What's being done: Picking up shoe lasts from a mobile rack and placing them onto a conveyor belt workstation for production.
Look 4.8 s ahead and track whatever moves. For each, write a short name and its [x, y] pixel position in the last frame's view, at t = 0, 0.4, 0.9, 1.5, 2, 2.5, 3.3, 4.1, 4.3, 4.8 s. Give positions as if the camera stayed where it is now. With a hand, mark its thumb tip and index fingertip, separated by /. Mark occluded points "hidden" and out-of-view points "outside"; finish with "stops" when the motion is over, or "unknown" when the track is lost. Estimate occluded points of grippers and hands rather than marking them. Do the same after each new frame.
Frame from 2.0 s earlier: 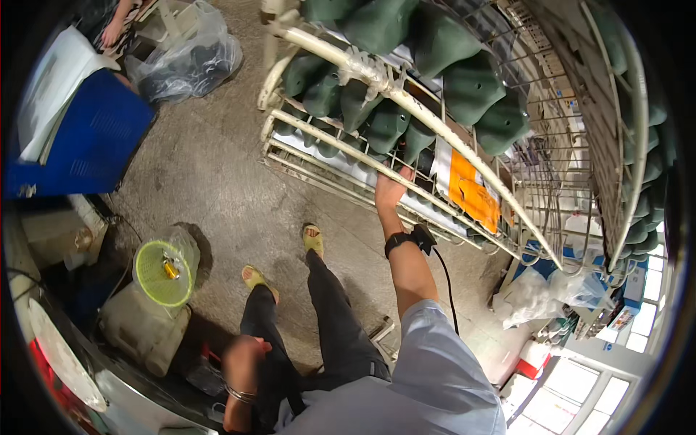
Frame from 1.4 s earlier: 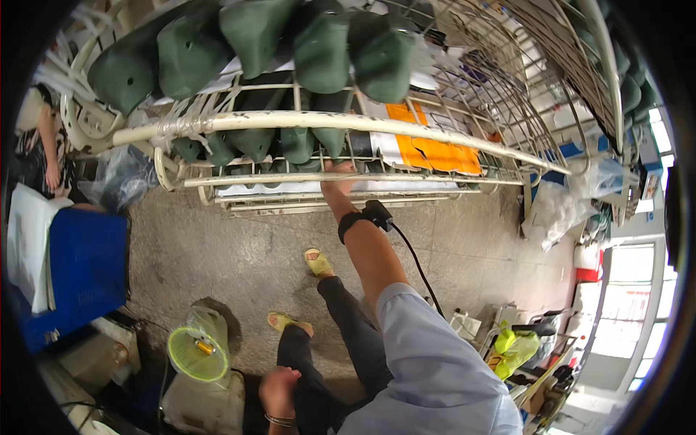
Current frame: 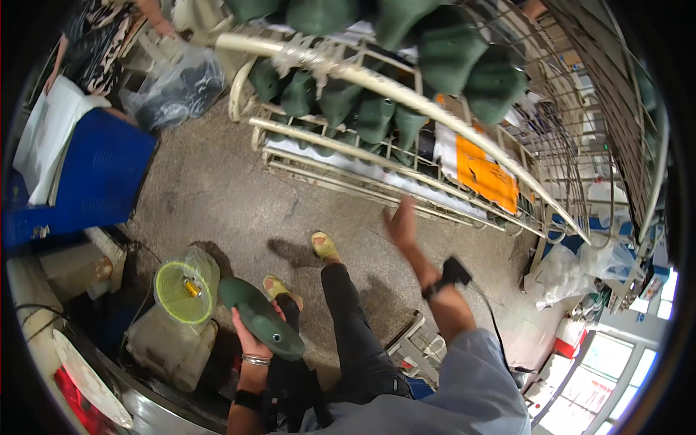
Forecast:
green shoe last: [261, 318] [259, 330] [240, 374] outside outside outside outside outside outside outside
green shoe last: hidden [404, 153] [330, 268] outside outside outside outside outside stops
left hand: [232, 307]/[269, 302] [229, 325]/[261, 311] [209, 369]/[243, 345] outside outside outside outside outside outside outside
right hand: [384, 210]/[399, 196] [385, 166]/[398, 152] [362, 269]/[368, 248] [277, 433]/[253, 408] outside outside outside [355, 290]/[352, 287] [422, 202]/[441, 189] [436, 175]/[446, 173]

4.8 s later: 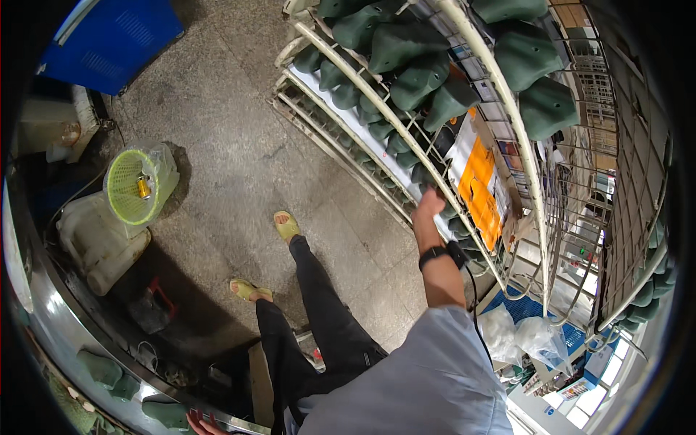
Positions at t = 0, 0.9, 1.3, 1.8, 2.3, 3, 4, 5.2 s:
green shoe last: [166, 412] [166, 412] [166, 412] [166, 412] [160, 404] [146, 401] stops
green shoe last: [125, 386] [125, 386] [125, 386] [125, 386] [125, 386] [125, 386] [125, 386] [116, 359]
green shoe last: [100, 368] [100, 368] [100, 368] [100, 368] [100, 368] [92, 374] [51, 349] [58, 367]
green shoe last: hidden [385, 141] [336, 215] outside outside [169, 399] [165, 409] [165, 409]
left hand: [200, 422]/[190, 415] [225, 407]/[227, 400] [212, 391]/[214, 380] outside outside/[184, 429] [175, 391]/[184, 395] [189, 430]/[191, 420] [193, 431]/[190, 425]
right hand: [434, 180]/[443, 183] [393, 135]/[404, 135] [369, 240]/[367, 228] outside/[210, 427] [184, 405]/[159, 396] [117, 390]/[97, 381] [40, 336]/[49, 348] [138, 372]/[125, 349]

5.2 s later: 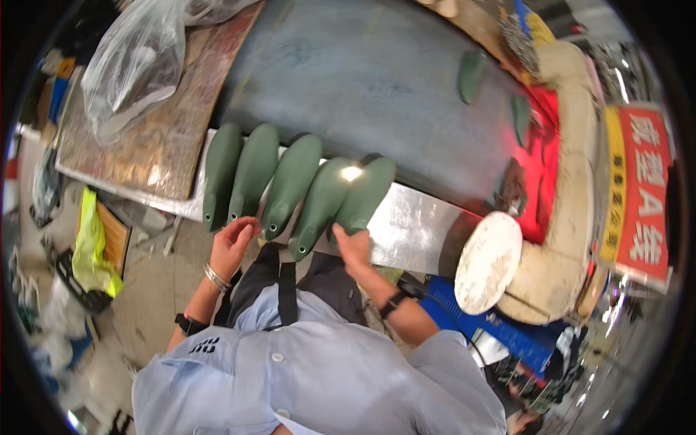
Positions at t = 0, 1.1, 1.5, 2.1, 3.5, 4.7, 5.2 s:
green shoe last: [364, 197] [459, 145] [477, 146] stops
left hand: [250, 227]/[255, 221] [247, 279]/[248, 272] [210, 342]/[211, 335] [204, 381]/[205, 376] [191, 383]/[192, 377] [120, 290]/[124, 284] [158, 335]/[161, 330]
right hand: [334, 227]/[352, 226] [475, 143]/[489, 138] [350, 142]/[351, 114] [146, 327]/[141, 323] [115, 246]/[118, 232] [116, 220]/[109, 214] [125, 267]/[124, 260]

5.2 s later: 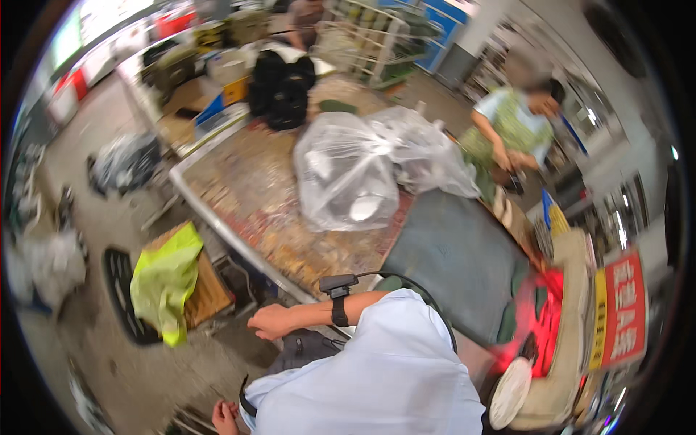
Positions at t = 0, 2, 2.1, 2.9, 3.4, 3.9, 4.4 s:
left hand: [225, 404]/[225, 400] outside outside outside outside outside outside
right hand: [262, 335]/[256, 326] outside outside outside outside outside outside

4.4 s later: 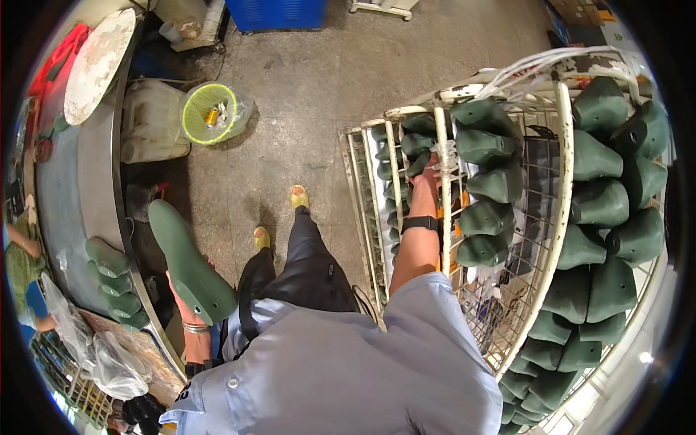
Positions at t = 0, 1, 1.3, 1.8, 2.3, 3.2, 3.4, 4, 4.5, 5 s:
green shoe last: [190, 263] [133, 288] [113, 264] [99, 215] [106, 222] [96, 226] stops
green shoe last: [420, 164] [160, 280] [109, 259] [82, 184] [93, 193] [91, 202] stops
green shoe last: hidden hidden hidden hidden hidden hidden hidden hidden [427, 197] [448, 181]
left hand: [169, 268]/[192, 251] [125, 289]/[142, 273] [110, 268]/[119, 252] [98, 226]/[105, 208] [108, 225]/[117, 233] [122, 206]/[110, 192] [142, 209]/[130, 196] [205, 229]/[202, 214] [197, 267]/[198, 260] [213, 276]/[215, 272]
right hand: [436, 154]/[427, 157] [210, 291]/[189, 278] [134, 253]/[136, 253] [98, 164]/[101, 182] [123, 193]/[127, 213] [272, 203]/[268, 197] [301, 207]/[297, 202] [403, 256]/[398, 254] [437, 196]/[443, 207] [440, 201]/[451, 189]

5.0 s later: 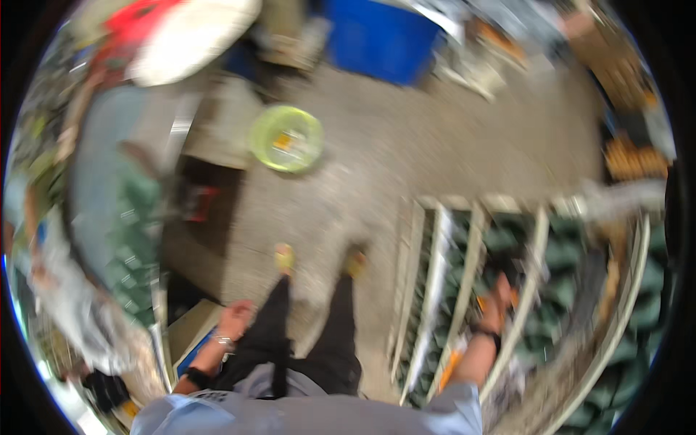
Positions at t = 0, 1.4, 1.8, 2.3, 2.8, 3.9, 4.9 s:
green shoe last: [135, 176] [135, 176] [135, 176] [135, 176] [135, 176] [157, 150] [143, 170]
green shoe last: [502, 272] [489, 293] [476, 288] [467, 289] [215, 227] [152, 124] [150, 134]
left hand: [247, 308]/[250, 304] [217, 299]/[223, 297] [225, 291]/[231, 288] [222, 301]/[228, 299] [145, 245]/[151, 237] [171, 146]/[154, 165] [153, 163]/[144, 180]
right hand: [492, 290]/[503, 280] [461, 310]/[477, 298] [472, 310]/[483, 307] [468, 297]/[469, 297] [219, 244]/[237, 227] [165, 134]/[167, 113] [159, 154]/[162, 128]

